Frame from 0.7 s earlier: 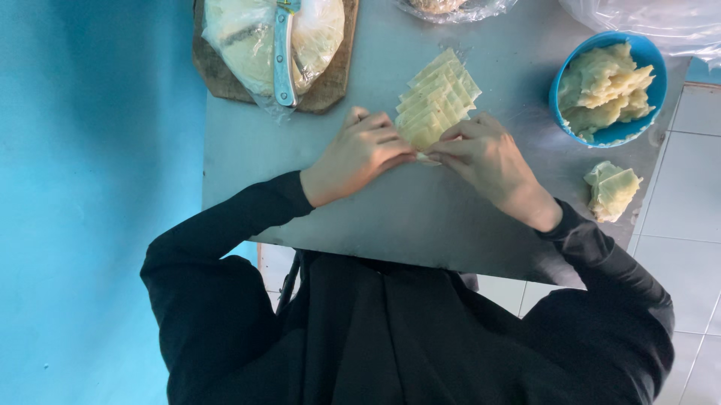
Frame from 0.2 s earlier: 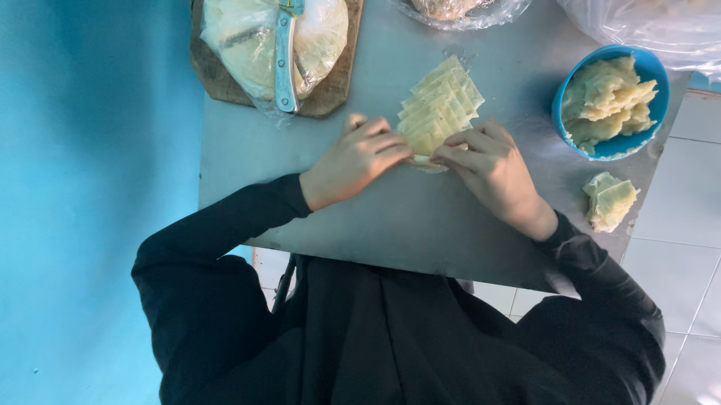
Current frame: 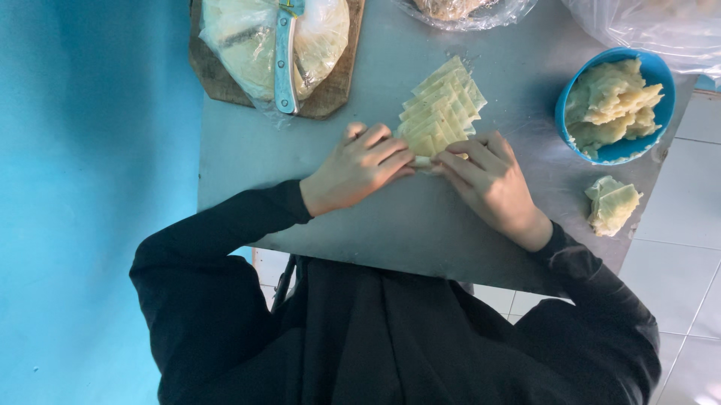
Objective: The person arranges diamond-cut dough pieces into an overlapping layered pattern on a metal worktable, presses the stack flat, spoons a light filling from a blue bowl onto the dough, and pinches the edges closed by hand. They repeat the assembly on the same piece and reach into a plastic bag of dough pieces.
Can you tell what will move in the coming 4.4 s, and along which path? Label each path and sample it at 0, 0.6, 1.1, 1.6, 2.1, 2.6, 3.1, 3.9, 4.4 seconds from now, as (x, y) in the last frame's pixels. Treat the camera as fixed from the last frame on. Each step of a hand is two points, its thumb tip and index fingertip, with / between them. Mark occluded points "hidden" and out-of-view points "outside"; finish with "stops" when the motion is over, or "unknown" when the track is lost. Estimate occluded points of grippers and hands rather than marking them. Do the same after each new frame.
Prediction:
small rolled dough wrapper: (424, 162) (421, 156) (420, 150) (420, 145) (417, 142) (412, 138) (414, 143) (413, 135) (424, 123)
left hand: (407, 172)/(407, 156) (411, 161)/(401, 150) (393, 165)/(410, 147) (393, 157)/(410, 141) (390, 152)/(407, 137) (382, 153)/(399, 134) (383, 157)/(399, 138) (397, 144)/(399, 129) (412, 133)/(410, 119)
right hand: (445, 175)/(439, 158) (436, 161)/(455, 157) (440, 160)/(433, 146) (542, 160)/(557, 135) (494, 162)/(506, 137) (418, 161)/(409, 127) (428, 171)/(421, 130) (427, 150)/(425, 136) (435, 132)/(435, 118)

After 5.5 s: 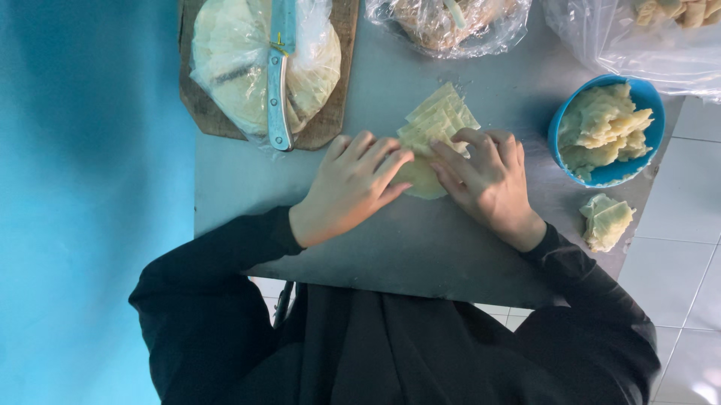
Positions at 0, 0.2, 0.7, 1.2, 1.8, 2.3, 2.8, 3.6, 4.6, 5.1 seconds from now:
small rolled dough wrapper: (421, 152) (424, 148) (470, 124) outside outside hidden hidden hidden hidden hidden
pale plastic spoon: (454, 13) (454, 13) (454, 13) (454, 13) (454, 13) (454, 13) outside outside (461, 231) (457, 231)
flat wedge-shaped dough wrapper: (424, 180) (424, 180) (424, 180) (424, 180) (424, 180) (424, 180) (424, 180) (418, 182) (440, 241) (434, 239)
left hand: (404, 185)/(406, 154) (384, 189)/(386, 162) (386, 178)/(388, 167) (392, 180)/(407, 162) (388, 195)/(405, 181) (368, 201)/(394, 186) (368, 193)/(388, 181) (373, 199)/(387, 191) (414, 265)/(407, 256) (402, 263)/(402, 260)
right hand: (440, 167)/(434, 142) (436, 165)/(430, 144) (462, 139)/(466, 117) outside outside (447, 40)/outside (458, 1)/outside (548, 7)/outside (506, 277)/(500, 271) (504, 280)/(496, 279)

